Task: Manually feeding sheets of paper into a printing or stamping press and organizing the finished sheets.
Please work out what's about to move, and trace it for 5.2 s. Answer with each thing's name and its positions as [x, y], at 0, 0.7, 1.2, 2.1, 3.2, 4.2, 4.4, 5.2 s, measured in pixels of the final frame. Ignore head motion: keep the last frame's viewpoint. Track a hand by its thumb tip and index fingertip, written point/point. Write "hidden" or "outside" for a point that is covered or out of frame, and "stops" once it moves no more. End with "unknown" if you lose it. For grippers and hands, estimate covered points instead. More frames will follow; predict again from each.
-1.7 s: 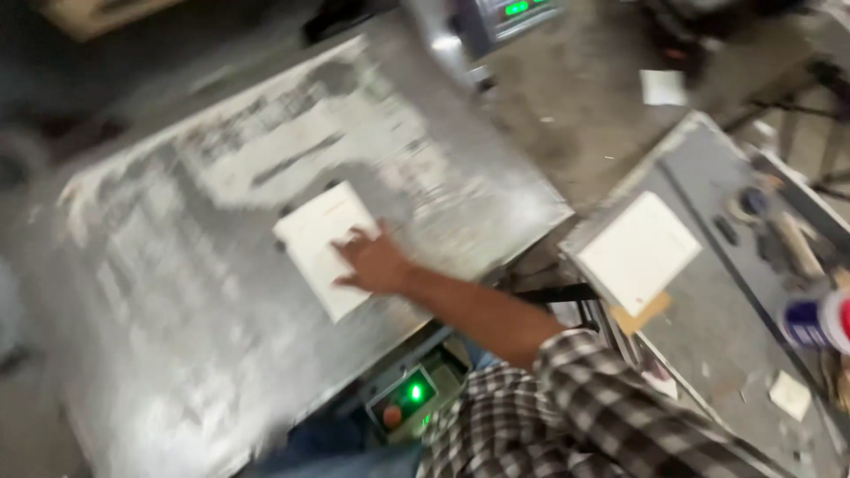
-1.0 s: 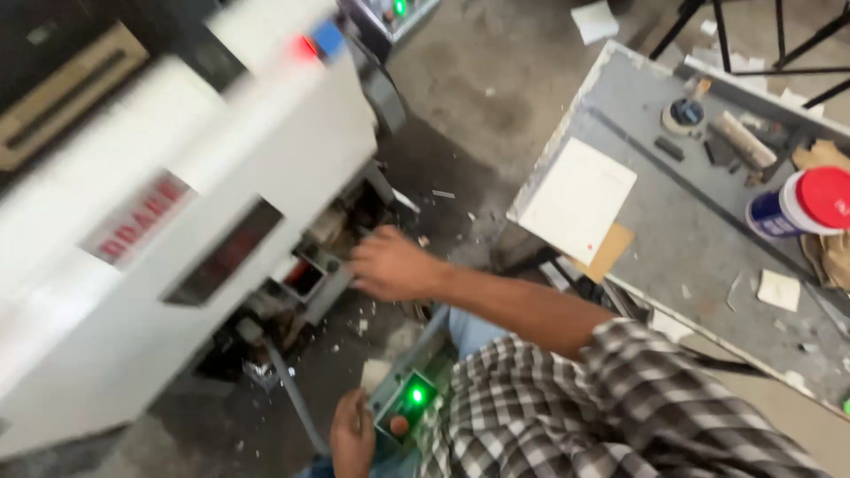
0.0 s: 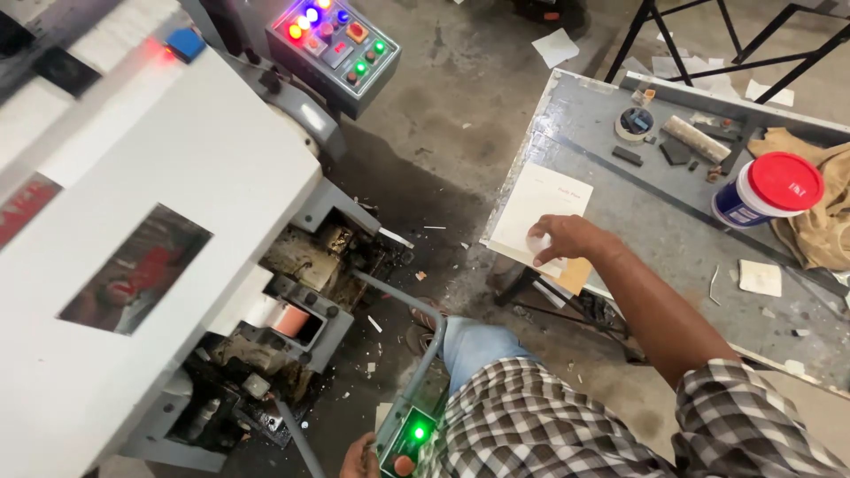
white printed paper sheet: hidden [246, 333] [258, 334] outside outside stops
white printed paper sheet: [542, 215] [525, 205] [520, 166] [255, 331] [193, 311] hidden hidden [185, 356]
white printed paper sheet: hidden hidden [508, 223] [508, 223] hidden [518, 212] [520, 209] [529, 184]
left hand: [369, 448]/[369, 431] [302, 382]/[289, 371] [292, 372]/[288, 352] outside outside outside outside [270, 371]/[241, 362]
right hand: [535, 266]/[533, 236] [525, 257]/[520, 239] [522, 197]/[511, 186] [314, 334]/[285, 336] [222, 309]/[209, 285] [518, 267]/[525, 233] [522, 258]/[524, 232] [552, 216]/[543, 210]

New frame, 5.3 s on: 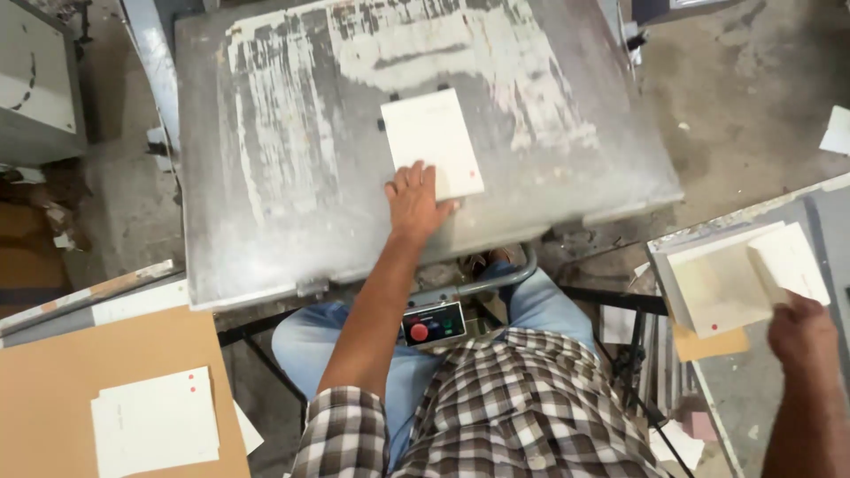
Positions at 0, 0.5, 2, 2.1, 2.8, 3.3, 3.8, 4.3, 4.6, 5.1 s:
white printed paper sheet: [432, 145] [432, 157] [151, 423] [173, 407] stops
white printed paper sheet: [789, 266] [623, 190] [433, 161] [432, 165] hidden hidden hidden [436, 24] [441, 146] [433, 169]
white printed paper sheet: [720, 284] [720, 284] [720, 284] [720, 284] [720, 284] [765, 269] [766, 277] [761, 268] [796, 261] [538, 151]
left hand: [450, 202]/[437, 169] [424, 185]/[434, 164] [235, 419]/[216, 405] [246, 416]/[225, 399] [430, 297]/[436, 279] [434, 303]/[440, 287] [425, 300]/[430, 285] [455, 204]/[462, 191] [461, 203]/[449, 172] [423, 204]/[433, 183]
right hand: [782, 306]/[777, 297] [671, 200]/[669, 187] [462, 215]/[455, 185] [448, 213]/[452, 177] [582, 227]/[589, 208] [694, 309]/[730, 289] [707, 313]/[728, 292] [722, 306]/[722, 294] [804, 299]/[799, 296] [587, 201]/[578, 180]

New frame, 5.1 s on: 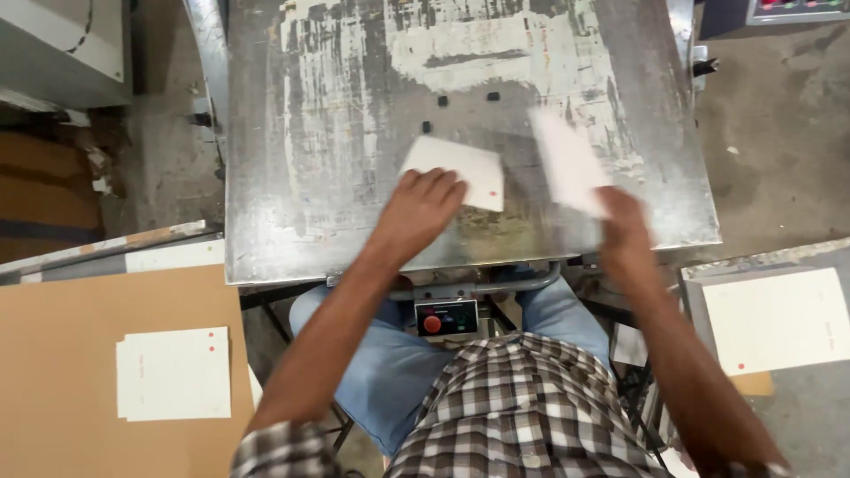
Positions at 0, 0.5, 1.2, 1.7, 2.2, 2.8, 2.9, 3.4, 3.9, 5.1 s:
white printed paper sheet: [456, 173] [93, 355] [163, 371] [166, 371] [193, 372] stops
white printed paper sheet: [568, 162] [474, 154] [471, 149] [477, 156] [462, 16] hidden hidden hidden [488, 83] [98, 326]
white printed paper sheet: [777, 320] [777, 320] [777, 320] [777, 320] [777, 320] [813, 320] [803, 320] [796, 320] [802, 316] [480, 155]
left hand: [440, 204]/[453, 184] [149, 380]/[147, 368] [229, 379]/[205, 365] [265, 359]/[248, 343] [414, 309]/[417, 287] [432, 306]/[438, 292] [435, 306]/[442, 292] [432, 301]/[440, 286] [485, 209]/[488, 194] [147, 364]/[145, 347]
right hand: [613, 220]/[606, 196] [508, 203]/[489, 182] [487, 211]/[482, 177] [465, 177]/[481, 144] [466, 63]/[478, 22] [691, 333]/[747, 316] [700, 345]/[752, 330] [721, 348]/[744, 327] [740, 345]/[746, 326] [509, 205]/[493, 183]

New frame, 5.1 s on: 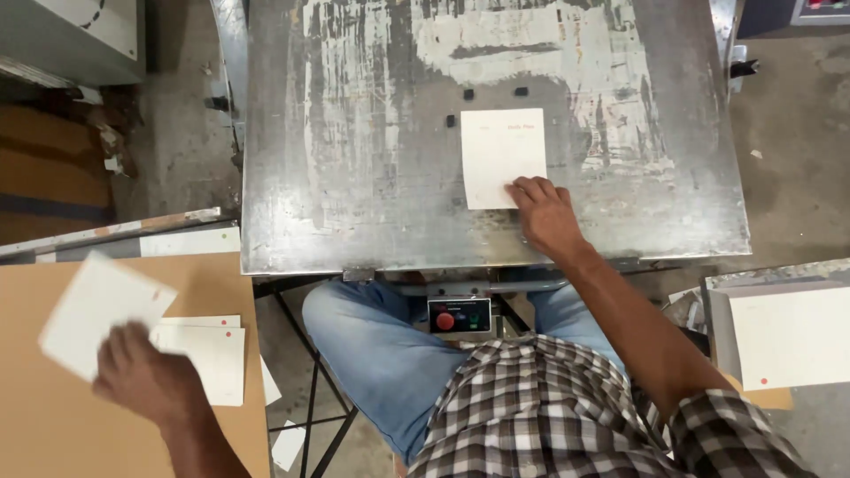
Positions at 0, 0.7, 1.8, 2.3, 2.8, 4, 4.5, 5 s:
white printed paper sheet: [106, 316] [186, 366] hidden hidden hidden [180, 368] [180, 368] hidden
white printed paper sheet: [503, 158] [502, 155] hidden hidden hidden [496, 142] [121, 249] [185, 372]
white printed paper sheet: [794, 337] [794, 337] [794, 337] [829, 338] [818, 340] [788, 326] [523, 165] [491, 139]
left hand: [154, 354]/[152, 337] [245, 376]/[221, 362] unknown
right hand: [528, 210]/[512, 186] [518, 213]/[508, 184] [524, 191]/[533, 166] [712, 355]/[776, 343] [738, 362]/[760, 343] [844, 301]/[836, 304] [545, 219]/[530, 195] [522, 189]/[508, 169]

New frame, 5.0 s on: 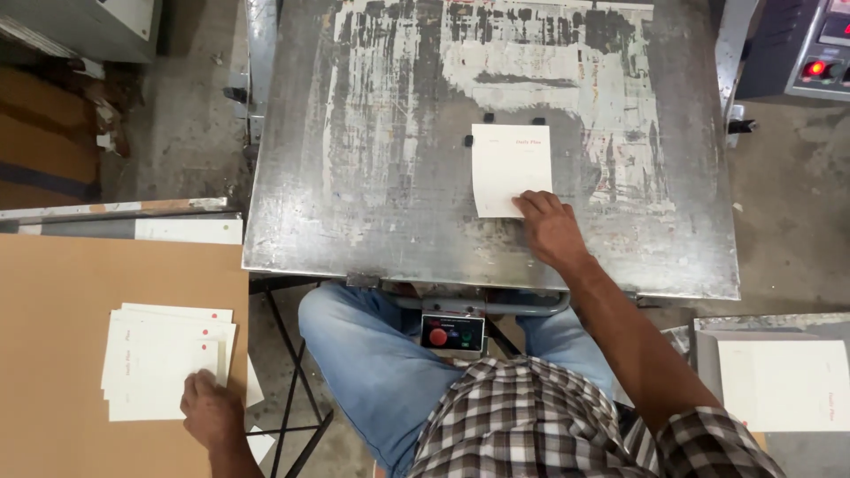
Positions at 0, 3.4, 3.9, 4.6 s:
white printed paper sheet: [162, 374] [197, 337] [177, 344] [177, 344]
white printed paper sheet: [511, 170] [503, 261] stops
left hand: [215, 386]/[207, 373] [269, 343]/[227, 338] outside [405, 322]/[404, 303]

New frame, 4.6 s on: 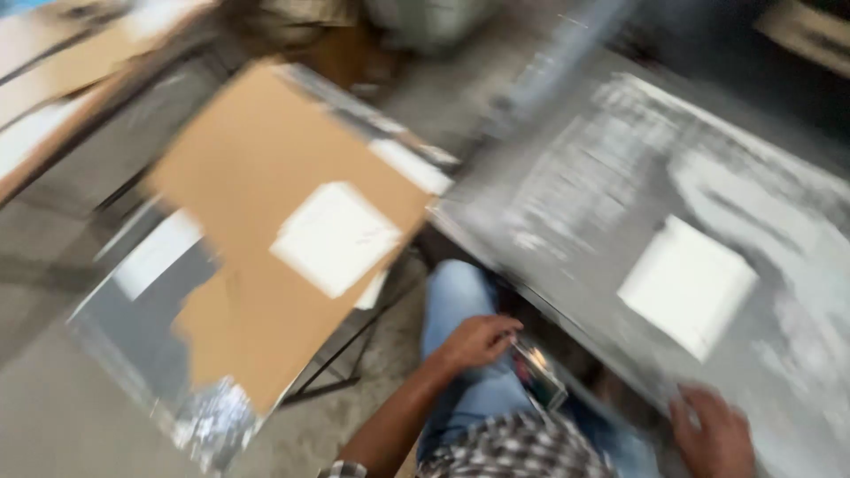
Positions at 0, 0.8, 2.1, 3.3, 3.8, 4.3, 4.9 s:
white printed paper sheet: [688, 285] [785, 342] [328, 155] hidden hidden hidden [461, 259]
left hand: [512, 344]/[520, 330] [654, 349]/[655, 346] [292, 178]/[294, 180] [453, 308]/[461, 301] [592, 424]/[604, 418] [567, 419]/[575, 412] [567, 426]/[579, 417]
right hand: [676, 404]/[684, 392] outside outside outside outside outside outside

